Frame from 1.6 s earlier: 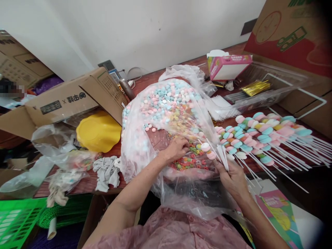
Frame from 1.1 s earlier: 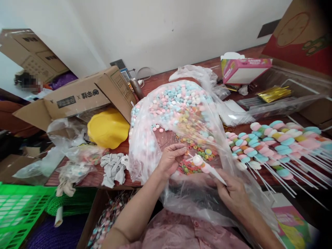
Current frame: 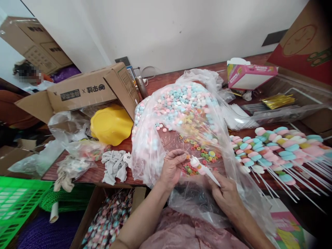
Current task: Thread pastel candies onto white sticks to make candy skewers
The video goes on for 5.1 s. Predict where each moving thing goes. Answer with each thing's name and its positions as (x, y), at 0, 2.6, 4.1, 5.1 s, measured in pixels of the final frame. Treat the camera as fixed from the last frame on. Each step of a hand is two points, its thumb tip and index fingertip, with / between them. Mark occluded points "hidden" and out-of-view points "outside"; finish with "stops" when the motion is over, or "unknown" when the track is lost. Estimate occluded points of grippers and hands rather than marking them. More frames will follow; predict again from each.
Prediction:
bundle of white sticks: (212, 177) (230, 171) (220, 190) (207, 186)
candy skewer stick: (198, 166) (220, 163) (204, 178) (194, 174)
orange ring candy: (188, 157) (213, 157) (196, 171) (189, 166)
pastel macaron candy: hidden (163, 127) (186, 165) (183, 157)
left hand: (188, 157)/(183, 153) (160, 128)/(164, 128) (193, 170)/(187, 164) (186, 162)/(187, 160)
right hand: (210, 179)/(202, 174) (226, 173)/(221, 171) (217, 190)/(207, 183) (203, 188)/(196, 192)

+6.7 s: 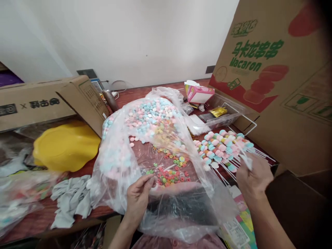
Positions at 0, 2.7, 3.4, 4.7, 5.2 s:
bundle of white sticks: (246, 160) (202, 171) (201, 161) hidden hidden
left hand: (155, 179)/(156, 176) (111, 165)/(112, 148) (131, 187)/(137, 176) (133, 191)/(136, 184) (132, 191)/(137, 185)
right hand: (244, 160)/(239, 155) (193, 177)/(192, 175) (192, 169)/(196, 180) unknown

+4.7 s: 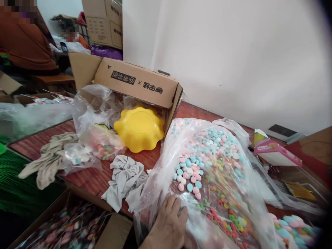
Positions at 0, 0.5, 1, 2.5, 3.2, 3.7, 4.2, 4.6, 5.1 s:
bundle of white sticks: hidden hidden hidden outside (268, 244) outside outside outside outside
pink macaron candy: hidden hidden hidden hidden hidden hidden hidden (199, 192) (237, 217)
left hand: (179, 218)/(185, 212) (180, 217)/(186, 213) (182, 220)/(188, 217) (188, 215)/(190, 214) (189, 194)/(187, 196) (200, 221)/(196, 213) (202, 205)/(200, 208) (198, 201)/(198, 206) (246, 221)/(237, 218)

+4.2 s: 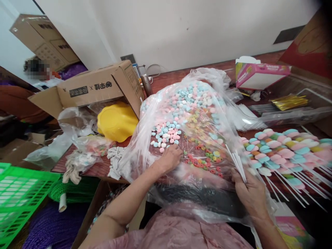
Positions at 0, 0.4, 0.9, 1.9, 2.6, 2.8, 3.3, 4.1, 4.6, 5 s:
bundle of white sticks: (240, 167) (244, 169) (222, 163) (217, 158) (206, 176) (203, 177) (210, 174) (238, 165) (233, 166) (223, 169)
candy skewer stick: hidden hidden (204, 156) (203, 154) (196, 168) (196, 169) (198, 167) (225, 157) (222, 159) (213, 161)
pink macaron candy: hidden (178, 148) (183, 153) (194, 163) (184, 153) (185, 154) (187, 153) (226, 156) (222, 159) (213, 161)
left hand: (179, 156)/(180, 158) (176, 155)/(178, 158) (185, 153)/(186, 154) (197, 161)/(197, 158) (186, 154)/(185, 150) (187, 156)/(186, 152) (186, 156)/(193, 156) (213, 153)/(215, 155) (197, 155)/(200, 158) (197, 149)/(200, 149)
right hand: (233, 172)/(233, 179) (232, 171)/(233, 180) (203, 164)/(201, 160) (197, 165)/(199, 165) (203, 179)/(205, 192) (202, 180)/(198, 187) (202, 177)/(199, 186) (229, 168)/(230, 180) (224, 170)/(224, 181) (219, 173)/(212, 174)

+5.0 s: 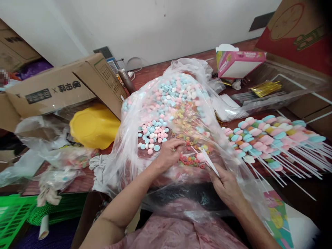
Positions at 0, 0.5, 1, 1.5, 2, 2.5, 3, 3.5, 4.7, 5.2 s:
bundle of white sticks: (211, 163) (196, 163) (195, 160) (203, 157) (209, 155) (217, 157) (217, 159) (201, 171) (200, 176) (194, 168)
candy skewer stick: (201, 157) (188, 158) (186, 155) (192, 153) (200, 156) (210, 156) (210, 158) (191, 166) (191, 168) (187, 164)
pink macaron candy: (201, 157) (188, 158) (185, 154) (192, 153) (201, 157) (211, 157) (211, 159) (194, 169) (193, 171) (189, 167)
green ring candy: (187, 143) (177, 145) (178, 143) (185, 151) (197, 153) (207, 153) (207, 155) (189, 164) hidden (185, 162)
blue macaron candy: hidden hidden hidden hidden (152, 149) (152, 146) (157, 150) (171, 150) (175, 153) (176, 149)
left hand: (184, 147)/(187, 146) (179, 148)/(175, 142) (179, 145)/(178, 142) (185, 151)/(191, 149) (176, 159)/(185, 154) (155, 148)/(157, 145) (159, 152)/(160, 154) (176, 155)/(174, 147) (180, 154)/(180, 155) (181, 152)/(176, 141)
right hand: (207, 169)/(201, 169) (195, 168)/(191, 171) (190, 166)/(193, 177) (192, 164)/(194, 173) (200, 163)/(200, 167) (209, 166)/(214, 175) (210, 165)/(206, 163) (199, 175)/(193, 179) (198, 178)/(189, 182) (191, 171)/(186, 175)

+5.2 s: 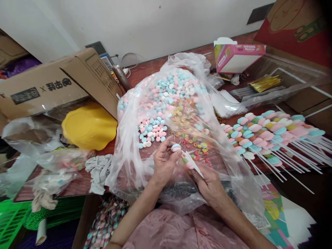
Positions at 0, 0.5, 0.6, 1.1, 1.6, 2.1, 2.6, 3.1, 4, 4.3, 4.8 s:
bundle of white sticks: (195, 167) (199, 165) (204, 164) (224, 155) (226, 157) (234, 156) (229, 157) (208, 166) (204, 165) (206, 167) (218, 155)
candy skewer stick: (187, 163) (190, 163) (195, 161) (213, 151) (213, 152) (219, 151) (216, 151) (197, 161) (193, 159) (196, 162) (208, 153)
pink macaron candy: (190, 165) (197, 165) (199, 165) (216, 156) (216, 157) (221, 156) (219, 156) (202, 164) (196, 163) (198, 165) (210, 157)
green ring candy: (186, 160) (199, 156) (201, 155) (213, 151) (213, 152) (218, 151) (216, 151) (197, 161) (193, 159) (198, 157) (208, 153)
blue macaron candy: (176, 148) (188, 158) (193, 158) (210, 145) (210, 146) (216, 144) (214, 145) (193, 155) (188, 154) (193, 160) (203, 149)
yellow-orange ring candy: hidden hidden hidden hidden hidden hidden (199, 144) (184, 144) (180, 148) (186, 158) (202, 145)
left hand: (181, 151)/(176, 139) (194, 166)/(201, 162) (198, 168)/(206, 165) (177, 148)/(180, 150) (189, 146)/(192, 149) (191, 142)/(194, 145) (194, 148)/(199, 150) (186, 147)/(183, 141) (181, 149)/(180, 144) (192, 160)/(192, 159) (149, 146)/(148, 146)
right hand: (192, 170)/(186, 174) (195, 170)/(190, 176) (198, 169)/(191, 174) (215, 162)/(213, 167) (216, 162)/(217, 172) (219, 161)/(223, 174) (217, 162)/(219, 173) (206, 170)/(202, 176) (196, 170)/(192, 171) (197, 172)/(194, 175) (210, 163)/(208, 168)

